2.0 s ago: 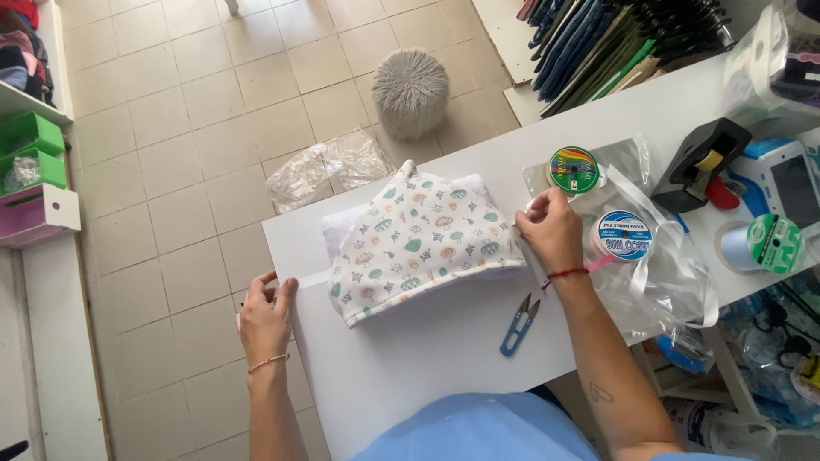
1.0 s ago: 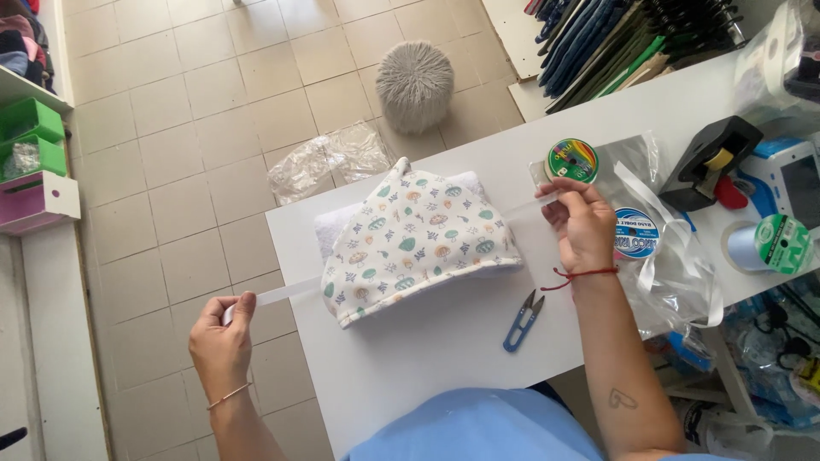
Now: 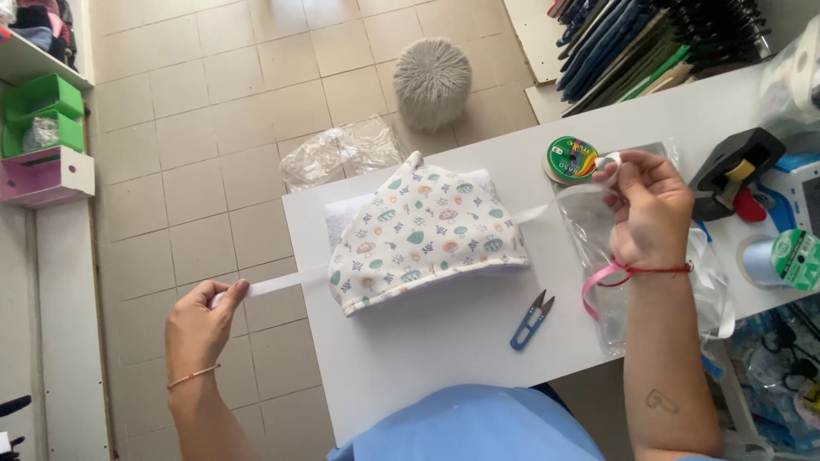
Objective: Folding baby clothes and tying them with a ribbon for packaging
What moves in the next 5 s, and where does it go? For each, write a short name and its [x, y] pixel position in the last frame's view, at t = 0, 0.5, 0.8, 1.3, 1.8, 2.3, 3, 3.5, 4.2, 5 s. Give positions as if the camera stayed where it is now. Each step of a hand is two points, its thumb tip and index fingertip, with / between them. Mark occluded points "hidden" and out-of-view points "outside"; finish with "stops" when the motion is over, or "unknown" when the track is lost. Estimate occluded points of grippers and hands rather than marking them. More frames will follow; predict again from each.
cut length of white ribbon: [307, 275] [302, 267] [468, 187] [406, 208] [396, 206] [403, 213] [410, 196] [413, 229] [415, 228] [408, 220]
left hand: [244, 282]/[238, 304] [199, 267]/[191, 303] [254, 204]/[285, 228] [418, 224]/[406, 196] [424, 217]/[417, 215] [414, 211]/[406, 214] [408, 213]/[402, 227] [411, 261]/[402, 262] [412, 247]/[402, 244] [407, 219]/[397, 224]
right hand: [620, 163]/[623, 158] [619, 167]/[628, 155] [493, 194]/[496, 179] [414, 211]/[413, 193] [405, 196]/[395, 166] [416, 230]/[422, 221] [410, 199]/[405, 182] [411, 198]/[413, 172] [423, 192]/[436, 183] [415, 189]/[409, 177]

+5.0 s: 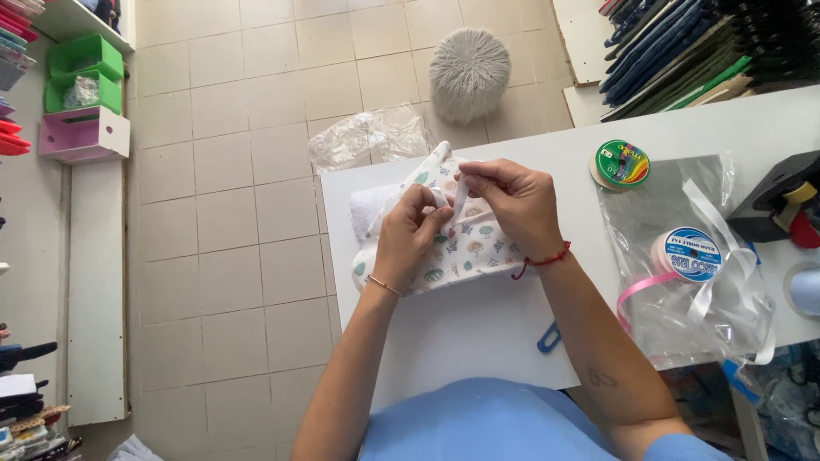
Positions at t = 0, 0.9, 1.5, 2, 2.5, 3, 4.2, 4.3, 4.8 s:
folded white baby towel with patterned hood: [446, 224] [461, 242] [439, 290] [427, 287] stops
cut length of white ribbon: [454, 207] [445, 215] [443, 281] [455, 263] [442, 270] [447, 274] [452, 271] [452, 272] [447, 261]
left hand: [452, 207]/[441, 211] [447, 221]/[436, 231] [447, 295]/[441, 288] [453, 281]/[449, 271] [451, 287]/[432, 269] [457, 293]/[433, 276] [450, 289]/[442, 294] [453, 293]/[442, 296] [450, 275]/[441, 276]
right hand: [466, 176]/[461, 164] [508, 228]/[539, 216] [397, 229]/[366, 210] [459, 267]/[456, 264] [466, 258]/[457, 255] [460, 258]/[457, 249] [455, 220]/[455, 226] [455, 220]/[453, 226] [460, 237]/[453, 228]

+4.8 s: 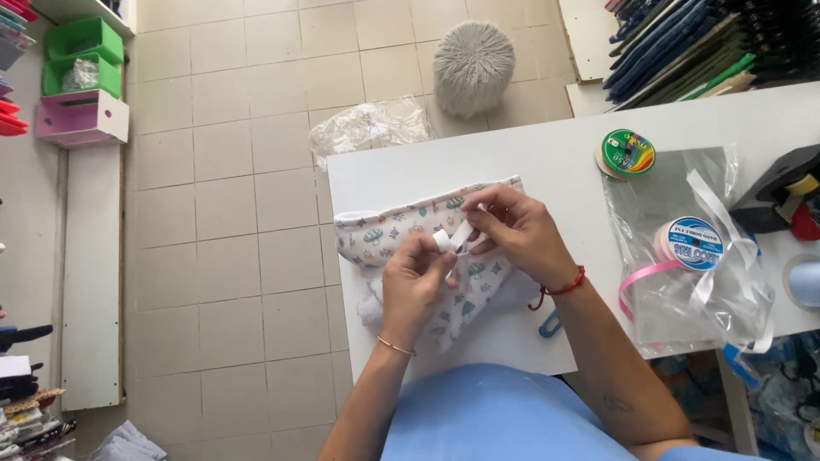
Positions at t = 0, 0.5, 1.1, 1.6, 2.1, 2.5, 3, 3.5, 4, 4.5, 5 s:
folded white baby towel with patterned hood: [436, 256] [436, 256] [436, 256] [436, 256] [436, 256] [436, 256] [436, 256] [436, 256] [438, 255] [412, 274] [415, 276]
cut length of white ribbon: [452, 239] [445, 243] [447, 264] [456, 255] [456, 257] [459, 259] [450, 259] [439, 254] [439, 254] [439, 254] [406, 276]
left hand: [454, 255]/[446, 256] [448, 251]/[443, 253] [458, 281]/[444, 260] [459, 265]/[447, 263] [452, 261]/[440, 258] [451, 281]/[445, 276] [447, 265]/[448, 267] [447, 280]/[424, 255] [381, 289]/[374, 306] [415, 325]/[391, 331] [402, 285]/[397, 284]
right hand: [466, 215]/[459, 206] [450, 255]/[448, 247] [454, 254]/[455, 262] [462, 234]/[463, 240] [473, 274]/[472, 285] [469, 256]/[458, 231] [457, 250]/[443, 249] [471, 239]/[470, 224] [494, 241]/[509, 189] [445, 259]/[431, 249] [421, 267]/[427, 266]

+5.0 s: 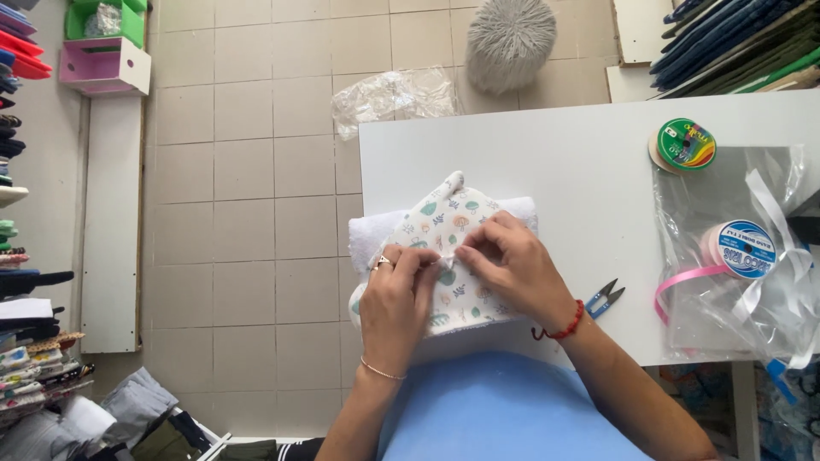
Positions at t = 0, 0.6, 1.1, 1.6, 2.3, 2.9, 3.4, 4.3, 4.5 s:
left hand: [437, 268]/[432, 266] [436, 262]/[427, 264] [447, 271]/[437, 270] [440, 282]/[431, 279] [430, 254]/[436, 253] [423, 251]/[423, 258] [460, 259]/[450, 255] [449, 286]/[452, 281] [433, 273]/[429, 257]
right hand: [459, 251]/[463, 250] [463, 269]/[466, 256] [462, 256]/[466, 257] [466, 253]/[471, 250] [461, 266]/[462, 261] [466, 272]/[467, 272] [467, 270]/[473, 261] [470, 262]/[466, 245] [471, 269]/[469, 253]

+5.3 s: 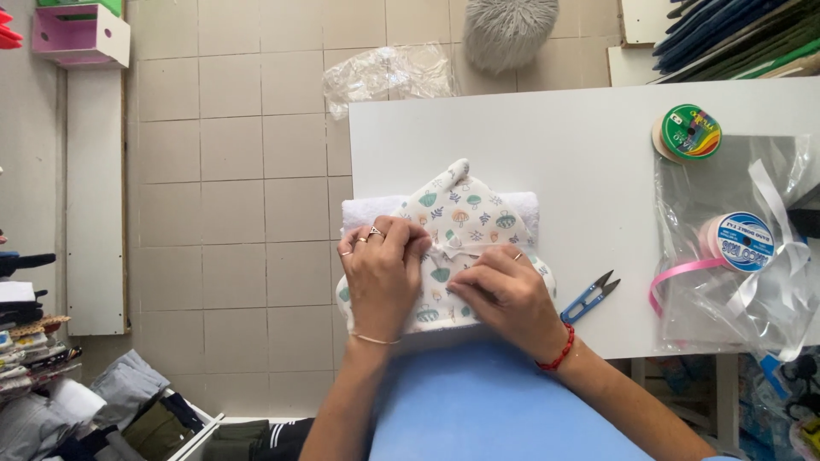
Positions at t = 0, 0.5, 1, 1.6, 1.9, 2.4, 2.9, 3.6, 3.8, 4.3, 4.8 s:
cut length of white ribbon: [446, 250] [443, 254] [452, 257] [452, 257] [452, 257] [452, 257] [452, 257] [449, 256] [447, 256] [447, 255] [462, 239]
left hand: [428, 241]/[420, 241] [347, 261]/[350, 255] [421, 270]/[385, 236] [371, 299]/[358, 282] [410, 332]/[347, 273] [369, 323]/[382, 332] [438, 303]/[423, 278] [408, 287]/[402, 263] [435, 265]/[444, 249] [434, 262]/[442, 241] [453, 258]/[446, 253]
right hand: [452, 283]/[454, 282] [517, 240]/[510, 231] [481, 252]/[487, 229] [540, 275]/[535, 251] [537, 321]/[551, 247] [548, 290]/[554, 301] [538, 289]/[541, 269] [473, 275]/[475, 247] [452, 263]/[453, 246] [452, 263]/[460, 263] [499, 249]/[495, 223]

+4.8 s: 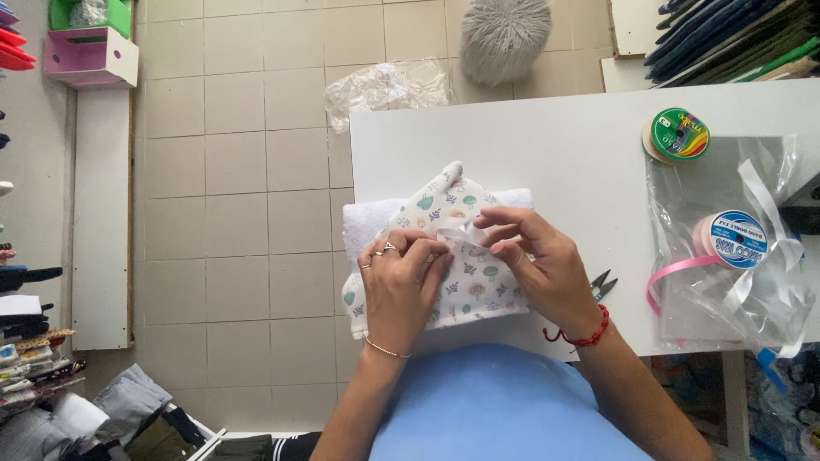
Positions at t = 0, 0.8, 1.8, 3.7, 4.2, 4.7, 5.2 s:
cut length of white ribbon: [457, 236] [459, 254] [449, 242] hidden hidden hidden [639, 226]
left hand: [449, 255]/[443, 250] [438, 259]/[438, 259] [460, 250]/[452, 254] [378, 318]/[350, 291] [373, 311]/[342, 312] stops
right hand: [493, 242]/[488, 219] [475, 262]/[475, 224] [486, 222]/[474, 221] unknown

